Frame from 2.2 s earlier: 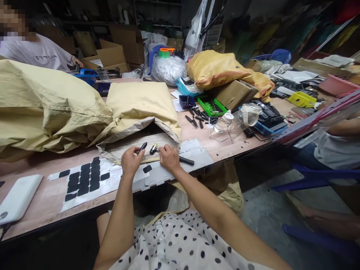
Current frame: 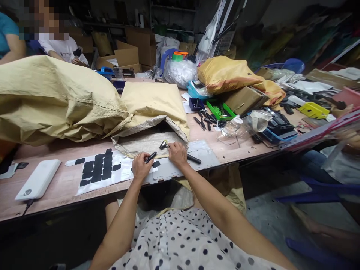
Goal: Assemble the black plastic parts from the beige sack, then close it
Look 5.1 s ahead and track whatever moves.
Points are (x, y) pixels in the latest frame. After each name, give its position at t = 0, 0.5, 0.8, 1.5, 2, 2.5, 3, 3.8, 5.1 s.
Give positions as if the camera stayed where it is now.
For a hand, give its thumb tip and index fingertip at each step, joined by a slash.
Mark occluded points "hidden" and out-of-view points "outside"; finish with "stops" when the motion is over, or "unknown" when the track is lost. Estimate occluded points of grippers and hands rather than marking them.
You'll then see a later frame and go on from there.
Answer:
small hammer with black handle: (182, 154) (180, 153) (181, 153) (180, 155) (181, 154) (182, 154) (173, 163) (182, 154) (181, 153)
black plastic pen-shaped part: (151, 157) (157, 195) hidden hidden hidden hidden hidden hidden hidden
black plastic pen-shaped part: hidden hidden hidden hidden (152, 149) (150, 157) (148, 158) (151, 157) hidden
left hand: (150, 159)/(149, 156) (157, 199)/(156, 199) (168, 182)/(166, 186) (178, 139)/(180, 137) (152, 150)/(150, 150) (150, 158)/(151, 157) (151, 158)/(151, 156) (150, 158)/(151, 157) (157, 199)/(153, 199)
right hand: (169, 149)/(167, 146) (168, 149)/(167, 146) (168, 149)/(167, 146) (169, 151)/(168, 145) (168, 149)/(167, 148) (169, 149)/(166, 146) (158, 157)/(153, 154) (169, 148)/(166, 145) (169, 149)/(167, 145)

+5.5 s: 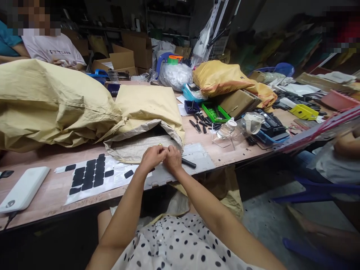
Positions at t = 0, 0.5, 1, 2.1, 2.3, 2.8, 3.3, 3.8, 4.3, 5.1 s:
small hammer with black handle: (177, 158) (176, 158) (176, 157) (170, 165) (168, 168) (173, 162) (178, 157) stops
black plastic pen-shaped part: hidden hidden (146, 152) (147, 160) (145, 162) (148, 159) (147, 161) (154, 192) hidden hidden
black plastic pen-shaped part: hidden hidden (171, 141) (171, 141) (171, 141) (171, 141) (171, 141) (171, 141) (171, 141) (147, 147)
left hand: (166, 152)/(167, 154) (172, 141)/(174, 140) (146, 153)/(146, 153) (147, 161)/(148, 159) (147, 162)/(148, 160) (147, 162)/(148, 160) (146, 164)/(146, 162) (155, 192)/(155, 190) (166, 185)/(165, 190) (147, 150)/(146, 149)
right hand: (164, 152)/(163, 149) (165, 154)/(164, 151) (163, 152)/(163, 150) (157, 158)/(151, 153) (155, 161)/(150, 157) (161, 154)/(156, 150) (166, 152)/(163, 149) stops

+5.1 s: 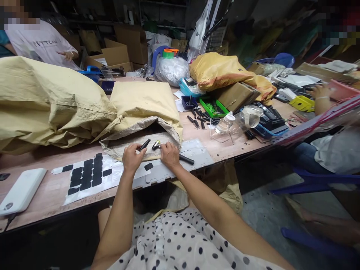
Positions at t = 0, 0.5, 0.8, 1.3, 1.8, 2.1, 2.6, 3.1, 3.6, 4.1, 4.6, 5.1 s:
small hammer with black handle: (174, 154) (175, 156) (169, 163) (169, 161) (175, 154) (177, 153) (177, 153) (177, 152) (167, 160) (167, 167) (175, 158) (175, 155)
black plastic pen-shaped part: (144, 146) (146, 157) (144, 158) (146, 157) (147, 158) (146, 158) (145, 158) (146, 157) (147, 158) (143, 160) (147, 158) (147, 158)
left hand: (145, 148)/(144, 147) (146, 160)/(144, 158) (145, 160)/(145, 158) (145, 161)/(145, 159) (145, 161)/(145, 159) (144, 162)/(144, 159) (143, 161)/(144, 158) (143, 158)/(145, 158) (146, 161)/(147, 159) (147, 161)/(146, 160) (142, 164)/(146, 157) (143, 163)/(146, 159)
right hand: (162, 149)/(161, 148) (162, 150)/(159, 147) (155, 156)/(150, 152) (155, 156)/(149, 152) (164, 148)/(159, 144) (165, 148)/(163, 145) (164, 148)/(162, 145) (164, 148)/(162, 144) (153, 155)/(147, 150) (152, 160)/(146, 156) (165, 151)/(160, 147) (164, 148)/(159, 145)

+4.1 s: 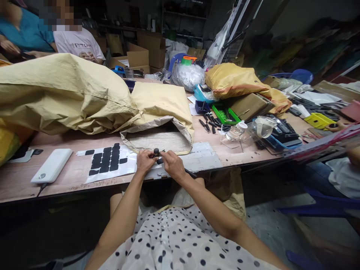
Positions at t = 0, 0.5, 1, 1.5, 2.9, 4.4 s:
small hammer with black handle: (176, 164) (184, 158) (183, 154) (183, 154) (182, 156) (179, 157)
left hand: (156, 157)/(156, 156) (152, 159)/(156, 153) (153, 158)/(156, 154) (155, 156)/(156, 153) (162, 128)/(159, 130) (157, 154)/(157, 153)
right hand: (163, 156)/(157, 151) (174, 149)/(170, 145) (174, 147)/(169, 143) (173, 147)/(169, 143) (172, 149)/(169, 144) (169, 149)/(164, 144)

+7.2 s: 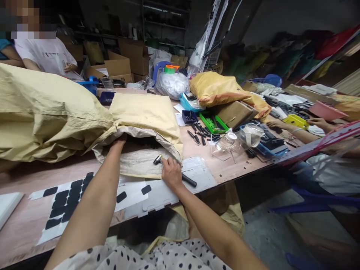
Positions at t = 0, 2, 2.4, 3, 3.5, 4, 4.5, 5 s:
small hammer with black handle: (176, 173) (176, 172) (176, 171) (176, 169) (181, 167) (177, 186) (171, 197) (170, 199)
right hand: (165, 165)/(161, 160) (164, 166)/(161, 161) (163, 165)/(161, 160) (164, 164)/(161, 159) (169, 163)/(164, 161) (163, 179)/(156, 175) (157, 190)/(150, 184) (156, 190)/(148, 184)

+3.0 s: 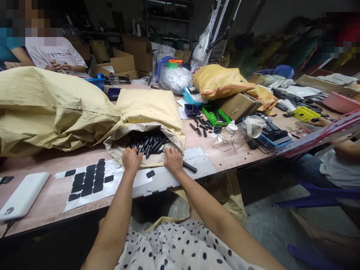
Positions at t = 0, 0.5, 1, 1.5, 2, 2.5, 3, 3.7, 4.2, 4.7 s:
small hammer with black handle: (178, 160) (183, 157) (179, 173) (173, 183) (172, 185) (179, 174) (182, 168) stops
left hand: (140, 153)/(139, 152) (146, 172)/(147, 169) (149, 175)/(150, 172) (149, 176)/(150, 173) (150, 175)/(150, 174) (150, 176)/(150, 174) (149, 175)/(149, 174) (154, 210)/(156, 208) outside unknown
right hand: (167, 154)/(164, 150) (171, 153)/(167, 152) (165, 167)/(160, 164) (160, 176)/(154, 171) (159, 177)/(152, 171) (167, 166)/(161, 160) (172, 163)/(167, 158) stops

